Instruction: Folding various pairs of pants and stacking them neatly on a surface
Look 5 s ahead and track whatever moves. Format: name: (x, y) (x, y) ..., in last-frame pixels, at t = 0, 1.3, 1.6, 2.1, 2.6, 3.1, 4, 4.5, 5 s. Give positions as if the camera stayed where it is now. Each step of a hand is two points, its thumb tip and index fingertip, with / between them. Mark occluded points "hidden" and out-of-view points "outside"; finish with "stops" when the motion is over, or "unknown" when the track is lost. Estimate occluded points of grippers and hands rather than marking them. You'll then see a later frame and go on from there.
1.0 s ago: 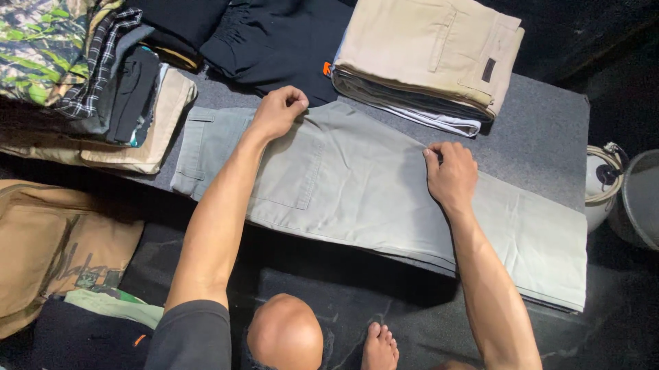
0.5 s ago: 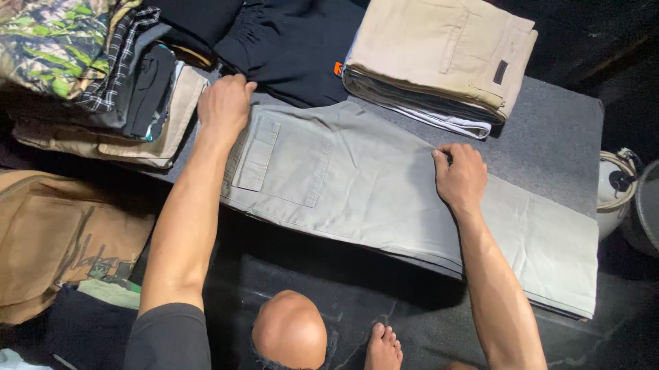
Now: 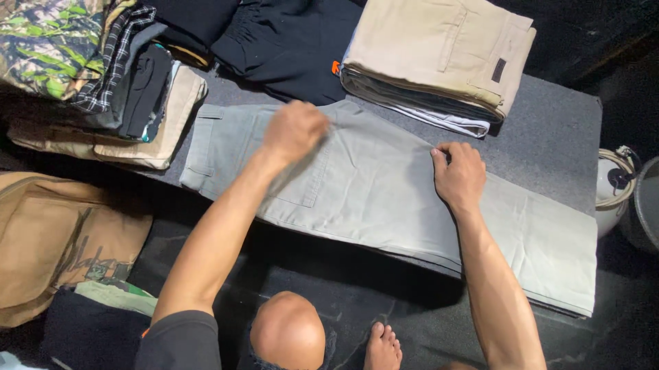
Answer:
light grey cargo pants: (386, 190) (387, 189) (386, 193) (367, 203) (367, 205) (362, 199) (370, 206) (366, 201) (358, 200)
left hand: (325, 125)/(318, 123) (355, 113)/(336, 98) (322, 128)/(327, 117) (303, 172)/(309, 163) (273, 168)/(248, 126) (255, 164)/(238, 147) (262, 180)/(264, 168) (312, 171)/(318, 137) (320, 179)/(327, 155)
right hand: (433, 151)/(439, 151) (480, 177)/(499, 165) (525, 201)/(534, 194) (391, 193)/(386, 165) (336, 173)/(332, 150) (336, 171)/(332, 150) (338, 169)/(331, 149) (361, 185)/(359, 158) (620, 269)/(610, 277)

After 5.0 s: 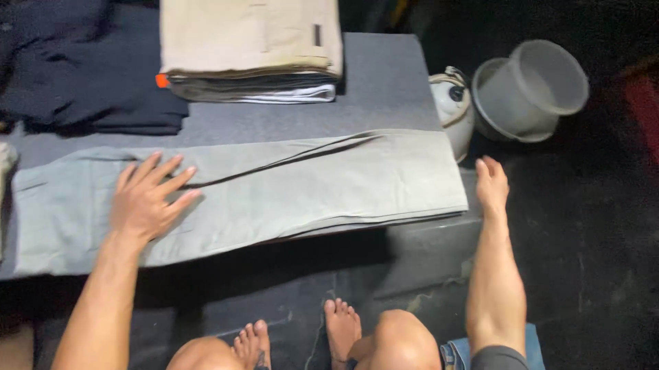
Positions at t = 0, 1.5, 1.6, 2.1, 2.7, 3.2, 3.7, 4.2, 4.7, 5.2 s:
light grey cargo pants: (247, 200) (229, 196) (228, 194) (223, 196) (233, 198) (235, 194) stops
left hand: (198, 197)/(194, 171) (202, 191)/(199, 184) (209, 191)/(201, 183) (230, 184)/(204, 179) (236, 193)/(194, 180) (241, 193)/(198, 179) stops
right hand: (472, 163)/(470, 172) (247, 223)/(236, 214) (252, 224)/(240, 214) (376, 215)/(364, 196) (393, 211)/(382, 197) (342, 178)/(347, 145) (367, 125)/(365, 111) (355, 141)/(366, 134) (360, 158)/(363, 145) (354, 138)/(362, 124)

